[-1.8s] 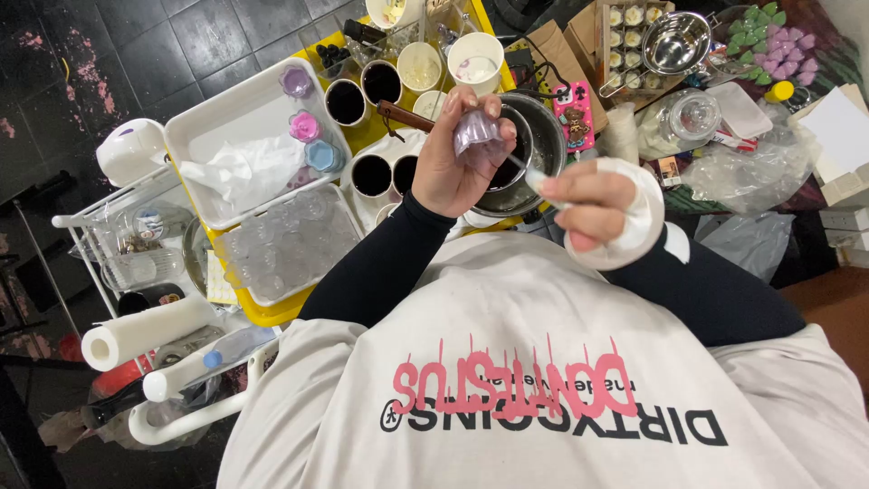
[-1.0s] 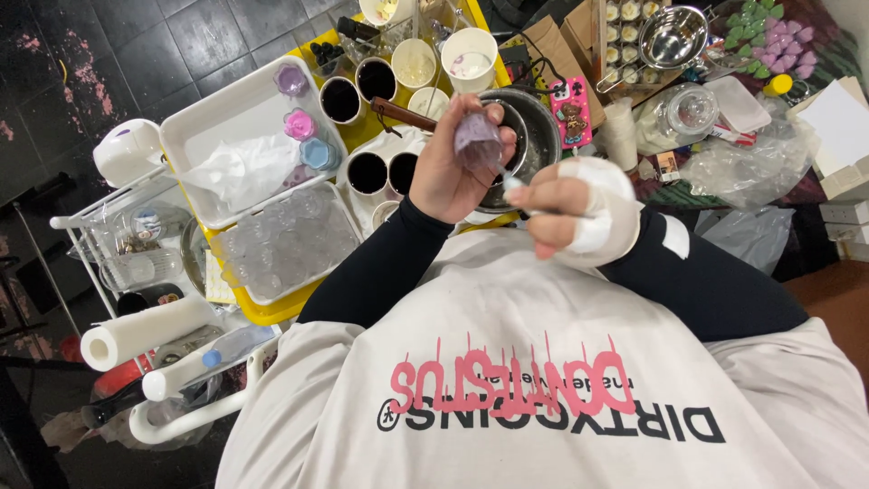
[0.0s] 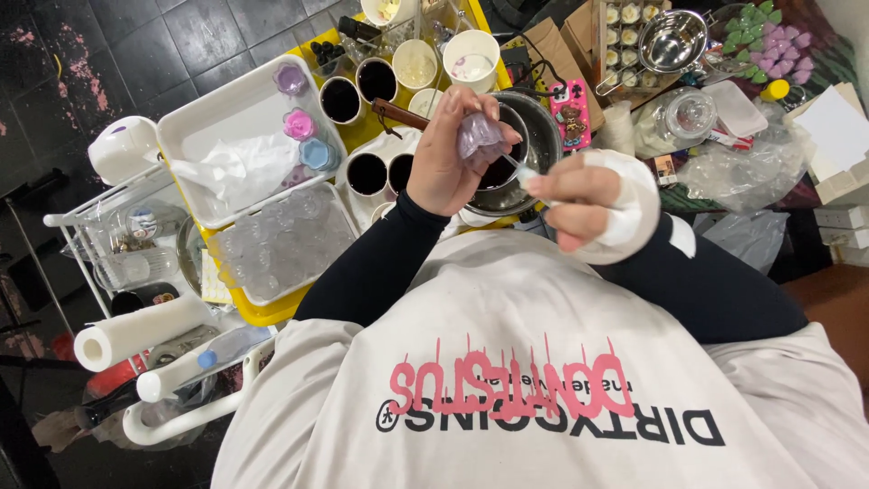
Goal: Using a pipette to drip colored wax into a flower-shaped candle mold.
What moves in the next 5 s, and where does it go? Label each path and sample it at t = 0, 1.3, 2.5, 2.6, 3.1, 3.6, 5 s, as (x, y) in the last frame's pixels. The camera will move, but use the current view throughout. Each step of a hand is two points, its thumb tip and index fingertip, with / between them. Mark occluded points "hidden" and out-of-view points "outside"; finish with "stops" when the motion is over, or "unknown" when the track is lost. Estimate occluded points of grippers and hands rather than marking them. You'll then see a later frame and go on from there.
translucent purple flower-shaped mold: (479, 140) (496, 123) (423, 131) (423, 128) (417, 126) (455, 128) (496, 131)
thin metal spatula with white handle: (525, 174) (531, 185) (560, 150) (554, 150) (550, 161) (598, 148) (524, 201)
left hand: (453, 101)/(471, 112) (488, 96)/(491, 102) (376, 100)/(405, 105) (371, 99)/(403, 100) (371, 100)/(404, 99) (421, 92)/(447, 99) (476, 93)/(500, 109)
right hand: (544, 242)/(551, 214) (550, 244)/(554, 217) (614, 137)/(598, 144) (597, 146)/(581, 155) (583, 172)/(576, 176) (692, 141)/(662, 151) (536, 267)/(549, 247)

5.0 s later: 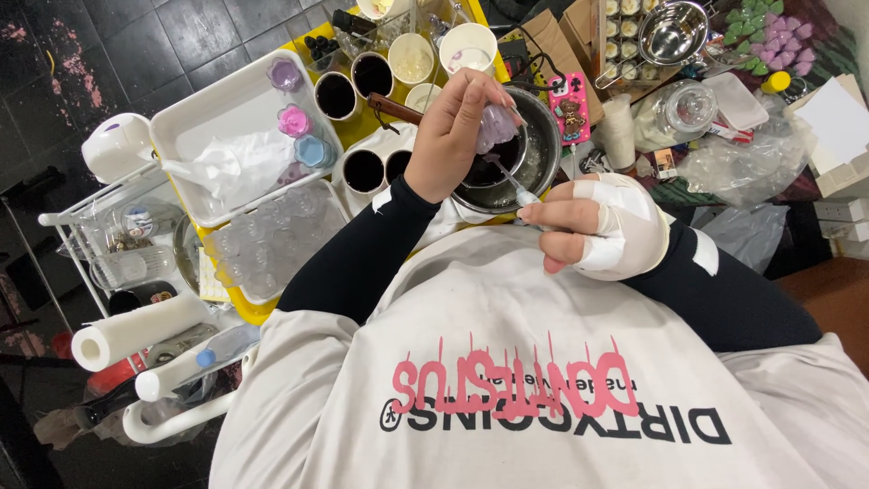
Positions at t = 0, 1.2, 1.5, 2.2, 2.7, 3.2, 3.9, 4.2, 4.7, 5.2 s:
translucent purple flower-shaped mold: (496, 126) (488, 124) (475, 113) (476, 122) (479, 123) (476, 124) (475, 121) (458, 99) (465, 110) (485, 128)
thin metal spatula with white handle: (524, 197) (532, 175) (544, 187) (534, 172) (520, 168) (516, 181) (529, 188) (554, 161) (590, 178) (522, 184)
left hand: (475, 87)/(499, 104) (460, 91)/(481, 99) (437, 70)/(466, 87) (423, 68)/(463, 98) (428, 68)/(467, 98) (423, 72)/(463, 98) (425, 69)/(463, 94) (425, 73)/(436, 68) (432, 73)/(469, 72) (458, 84)/(488, 101)
right hand: (537, 264)/(550, 244) (535, 224)/(550, 210) (567, 243)/(572, 225) (554, 235)/(562, 214) (530, 226)/(543, 208) (528, 243)/(541, 221) (540, 249)/(555, 226) (575, 175)/(580, 180) (672, 238)/(648, 206) (528, 243)/(546, 226)

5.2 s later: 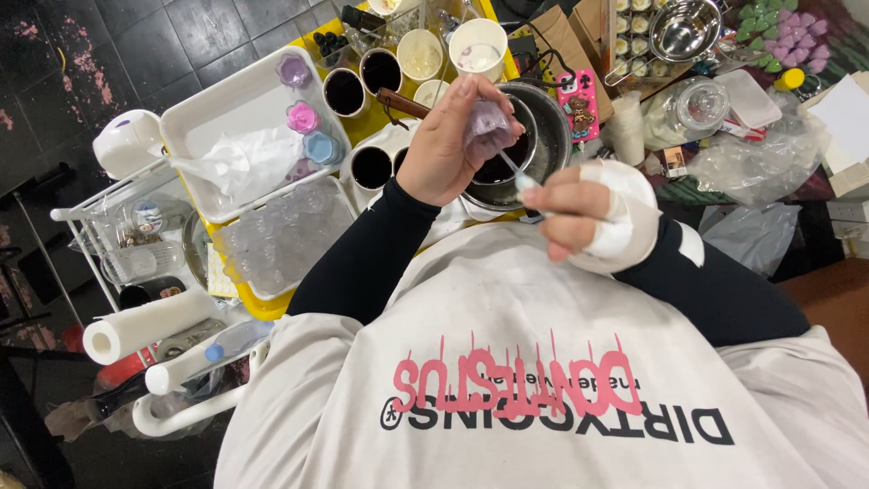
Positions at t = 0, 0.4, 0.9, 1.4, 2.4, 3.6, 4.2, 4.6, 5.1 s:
translucent purple flower-shaped mold: (489, 126) (488, 127) (486, 126) (493, 128) (492, 119) (450, 123) (451, 125) (451, 126) (469, 123)
thin metal spatula with white handle: (525, 182) (522, 187) (530, 174) (523, 189) (526, 191) (577, 150) (590, 152) (618, 145) (589, 172)
left hand: (462, 82)/(492, 99) (460, 82)/(488, 101) (454, 86)/(480, 101) (465, 85)/(490, 102) (474, 82)/(491, 97) (419, 92)/(441, 100) (421, 94)/(442, 102) (421, 93)/(440, 102) (433, 80)/(461, 95)
right hand: (532, 241)/(550, 225) (534, 258)/(549, 232) (556, 237)/(557, 212) (534, 256)/(549, 232) (535, 253)/(552, 231) (636, 144)/(621, 144) (659, 145)/(631, 158) (685, 116)/(657, 139) (692, 220)/(648, 190)

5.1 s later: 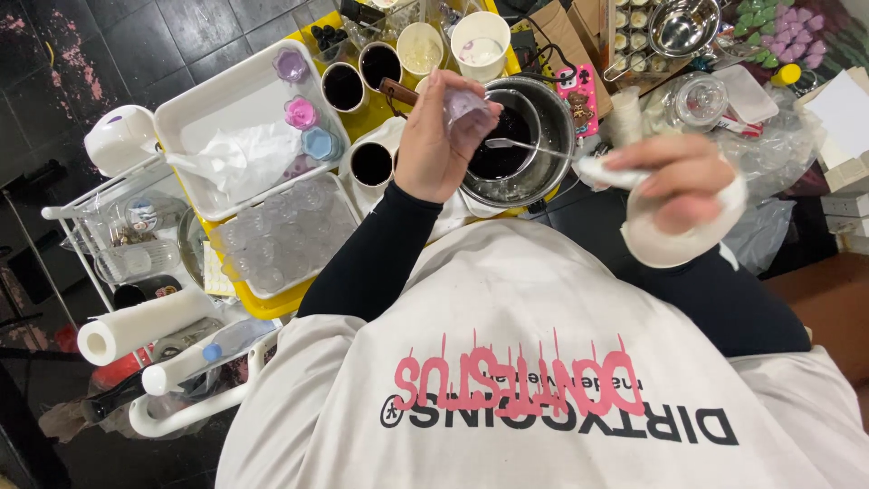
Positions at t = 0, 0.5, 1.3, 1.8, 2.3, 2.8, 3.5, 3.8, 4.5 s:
translucent purple flower-shaped mold: (468, 118) (480, 120) (494, 123) (491, 114) (483, 117) (489, 118) stops
thin metal spatula with white handle: (589, 167) (526, 188) (526, 182) (552, 178) (539, 182) (525, 177) (535, 182) (527, 182) (528, 190)
left hand: (432, 75)/(460, 90) (445, 76)/(472, 92) (468, 84)/(485, 100) (463, 70)/(486, 90) (450, 71)/(478, 88) (457, 74)/(483, 90) (452, 70)/(482, 88) (455, 71)/(483, 89) (467, 74)/(494, 91)
right hand: (693, 215)/(648, 186) (541, 278)/(561, 236) (532, 268)/(552, 230) (570, 265)/(585, 225) (563, 272)/(579, 226) (534, 265)/(557, 228) (545, 271)/(572, 230) (536, 269)/(560, 231) (536, 272)/(550, 239)

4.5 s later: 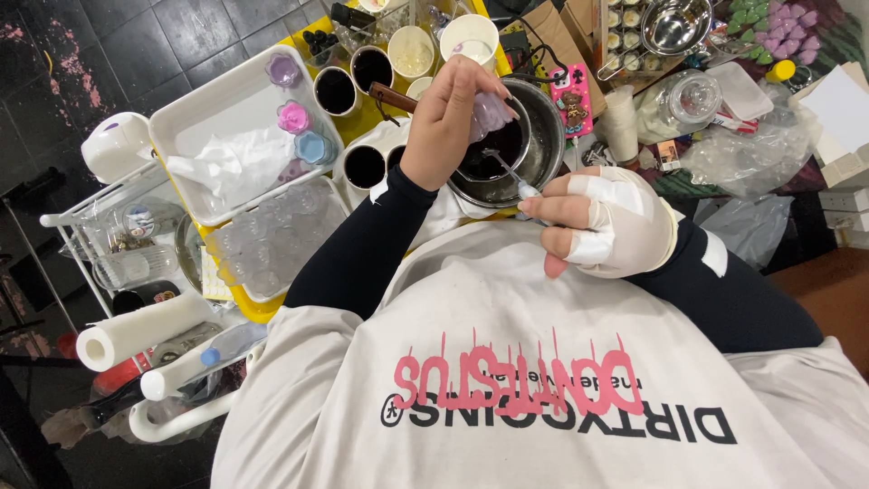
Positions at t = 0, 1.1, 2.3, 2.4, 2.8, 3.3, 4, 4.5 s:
translucent purple flower-shaped mold: (490, 115) (432, 105) (458, 114) (464, 118) (466, 127) stops
thin metal spatula with white handle: (527, 190) (544, 173) (602, 154) (565, 168) (503, 181) (497, 175) (504, 174) (506, 184)
left hand: (464, 74)/(491, 90) (393, 76)/(431, 64) (423, 95)/(455, 68) (426, 98)/(461, 74) (432, 103)/(464, 86) (438, 105)/(461, 89) (441, 104)/(462, 93) (448, 105)/(464, 88)
right hand: (536, 272)/(550, 238) (544, 197)/(556, 193) (721, 177)/(675, 157) (647, 222)/(614, 191) (517, 262)/(534, 228) (510, 249)/(522, 219) (515, 245)/(536, 215) (523, 266)/(539, 226)

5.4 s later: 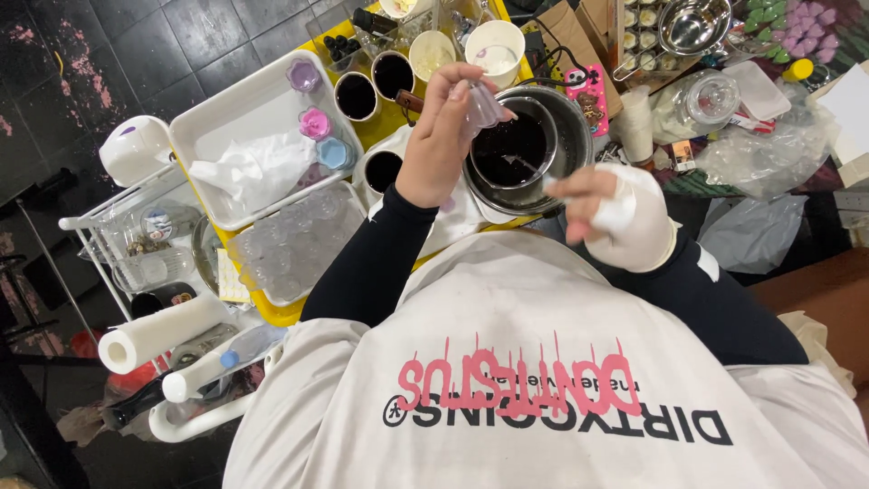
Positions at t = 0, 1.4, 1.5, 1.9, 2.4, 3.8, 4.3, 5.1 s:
translucent purple flower-shaped mold: (482, 107) (453, 161) (453, 159) (452, 157) (450, 148) (467, 133) (471, 132) (468, 121)
thin metal spatula with white handle: (551, 183) (632, 145) (636, 143) (656, 136) (575, 205) (492, 200) (504, 197) (515, 189)
left hand: (460, 89)/(479, 73) (428, 143)/(444, 129) (428, 142)/(444, 128) (425, 139)/(442, 127) (412, 128)/(445, 113) (446, 109)/(469, 101) (465, 109)/(473, 107) (472, 105)/(476, 101)
right hand: (563, 224)/(570, 212) (715, 132)/(677, 154) (723, 117)/(685, 147) (748, 107)/(706, 135) (654, 252)/(629, 228) (509, 276)/(521, 244) (522, 275)/(537, 246) (530, 268)/(548, 233)

